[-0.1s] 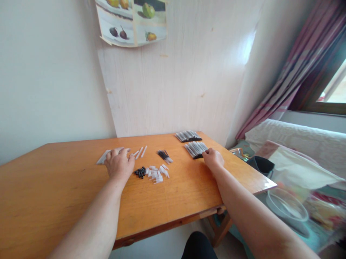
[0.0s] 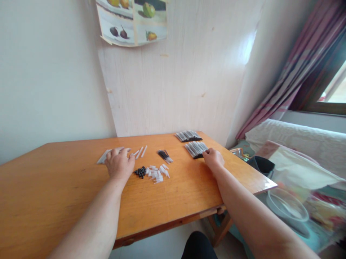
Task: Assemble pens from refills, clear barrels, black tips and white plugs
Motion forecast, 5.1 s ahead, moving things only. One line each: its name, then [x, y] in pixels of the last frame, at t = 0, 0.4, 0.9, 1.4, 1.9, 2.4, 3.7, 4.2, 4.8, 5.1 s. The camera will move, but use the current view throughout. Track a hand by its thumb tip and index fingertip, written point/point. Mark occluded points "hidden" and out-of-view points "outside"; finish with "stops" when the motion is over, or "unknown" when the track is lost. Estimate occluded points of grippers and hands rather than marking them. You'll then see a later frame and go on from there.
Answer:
left hand: [131, 154]/[130, 151] [131, 154]/[130, 151] [129, 154]/[128, 152] [129, 154]/[129, 152] [127, 154]/[127, 153] [117, 153]/[118, 151] [111, 153]/[111, 152] unknown
right hand: [204, 153]/[205, 155] [209, 151]/[208, 153] [208, 152]/[207, 155] [208, 151]/[206, 157] [208, 150]/[206, 152] [194, 150]/[194, 154] [144, 156]/[148, 154] [156, 147]/[157, 149] [161, 148]/[162, 151] [170, 154]/[173, 156]

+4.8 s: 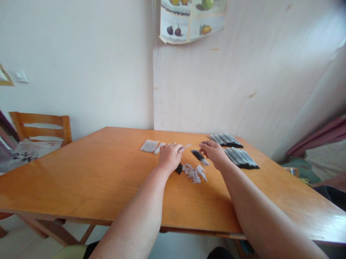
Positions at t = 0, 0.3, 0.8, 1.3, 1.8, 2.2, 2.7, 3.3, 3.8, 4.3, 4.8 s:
clear pen barrel: [183, 147] [180, 145] [178, 145] [178, 144] [177, 145] [177, 144] [178, 146] [180, 147] [181, 150] [183, 148] [182, 147]
black ink refill: hidden hidden hidden [201, 155] [203, 154] [205, 144] [201, 140] [199, 142] [192, 147] [182, 149] [180, 148]
left hand: [183, 151]/[184, 150] [179, 148]/[180, 147] [178, 148]/[179, 147] [177, 148]/[177, 147] [177, 148]/[177, 147] [176, 148]/[177, 147] [177, 150]/[178, 148] [179, 150]/[181, 148] [182, 152]/[184, 151] [182, 152]/[183, 150] [180, 150]/[182, 149]
right hand: [200, 147]/[200, 150] [205, 155]/[208, 157] [202, 160]/[205, 162] [204, 159]/[205, 161] [205, 157]/[206, 159] [206, 148]/[205, 146] [211, 137]/[209, 139] [209, 138]/[207, 140] [201, 141]/[201, 142] [199, 147]/[198, 151] [199, 168]/[202, 169]

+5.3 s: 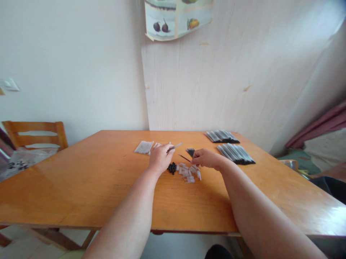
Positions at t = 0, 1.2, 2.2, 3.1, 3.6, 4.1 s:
black pen tip: hidden hidden [173, 170] [188, 145] stops
right hand: [192, 163]/[195, 165] [191, 157]/[192, 157] [177, 173]/[175, 173] [189, 146]/[191, 145] stops

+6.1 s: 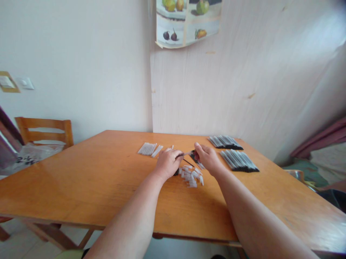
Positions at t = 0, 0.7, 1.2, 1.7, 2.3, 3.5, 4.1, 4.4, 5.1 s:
clear pen barrel: [184, 154] [179, 147] [179, 150] [176, 152] [176, 153] [178, 154] [182, 149] [177, 148] [173, 148]
black pen tip: [193, 153] [180, 137] [174, 139] [169, 143] [169, 143] [166, 142] [173, 138] [165, 138] [162, 137]
left hand: [183, 157]/[185, 157] [181, 151]/[181, 150] [178, 145]/[177, 146] [168, 142]/[169, 144] [169, 142]/[169, 144] [166, 143]/[166, 142] [178, 148]/[181, 148] [177, 148]/[178, 149] [174, 147]/[173, 148]
right hand: [195, 144]/[195, 155] [191, 146]/[191, 154] [180, 161]/[183, 164] [180, 164]/[182, 164] [181, 162]/[182, 167] [185, 158]/[186, 166] [186, 153]/[184, 159] [189, 153]/[189, 159] [199, 171]/[200, 171]

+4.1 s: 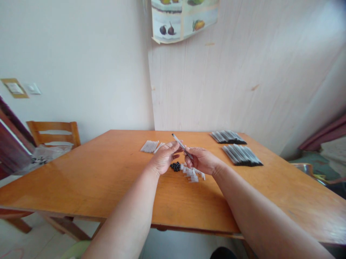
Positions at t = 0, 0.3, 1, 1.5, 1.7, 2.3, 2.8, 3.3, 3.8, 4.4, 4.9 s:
clear pen barrel: [182, 145] [177, 145] [174, 144] [173, 144] [173, 143] [168, 142] stops
black pen tip: [173, 135] [166, 135] [163, 134] [162, 135] [161, 135] [155, 137] [156, 137] [159, 137] [159, 139] [159, 140] [157, 137]
white end plug: hidden hidden hidden [197, 163] [192, 150] [185, 148] [185, 148] stops
left hand: [178, 144]/[181, 144] [178, 144]/[178, 146] [175, 143]/[174, 145] [174, 143]/[174, 145] [173, 143]/[173, 145] [171, 142]/[169, 144] [171, 142]/[169, 143] [174, 143]/[173, 144] [175, 143]/[174, 145] [176, 143]/[175, 145] [174, 142]/[172, 143]
right hand: [186, 149]/[185, 155] [189, 149]/[190, 155] [201, 167]/[201, 167] [200, 165]/[202, 167] [196, 159]/[194, 159] [189, 149]/[192, 150] [187, 151]/[189, 151] stops

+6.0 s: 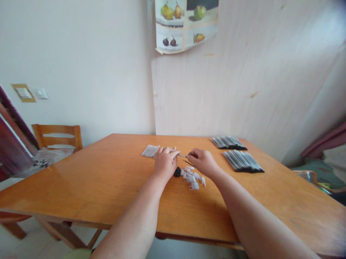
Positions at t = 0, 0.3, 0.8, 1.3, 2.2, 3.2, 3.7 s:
clear pen barrel: [181, 156] [180, 156] [184, 148] [189, 143] [258, 157] [250, 158] [255, 159]
black pen tip: [189, 158] [189, 158] [194, 151] hidden hidden hidden hidden
white end plug: hidden hidden [175, 144] [180, 138] hidden hidden hidden
left hand: [176, 155]/[180, 153] [176, 157]/[180, 152] [164, 156]/[165, 151] [160, 182]/[154, 177] [161, 177]/[151, 174] stops
right hand: [189, 157]/[190, 160] [190, 159]/[190, 162] [194, 154]/[195, 155] [197, 149]/[197, 150] [267, 163]/[263, 166] [256, 165]/[253, 166] [264, 167]/[258, 167]

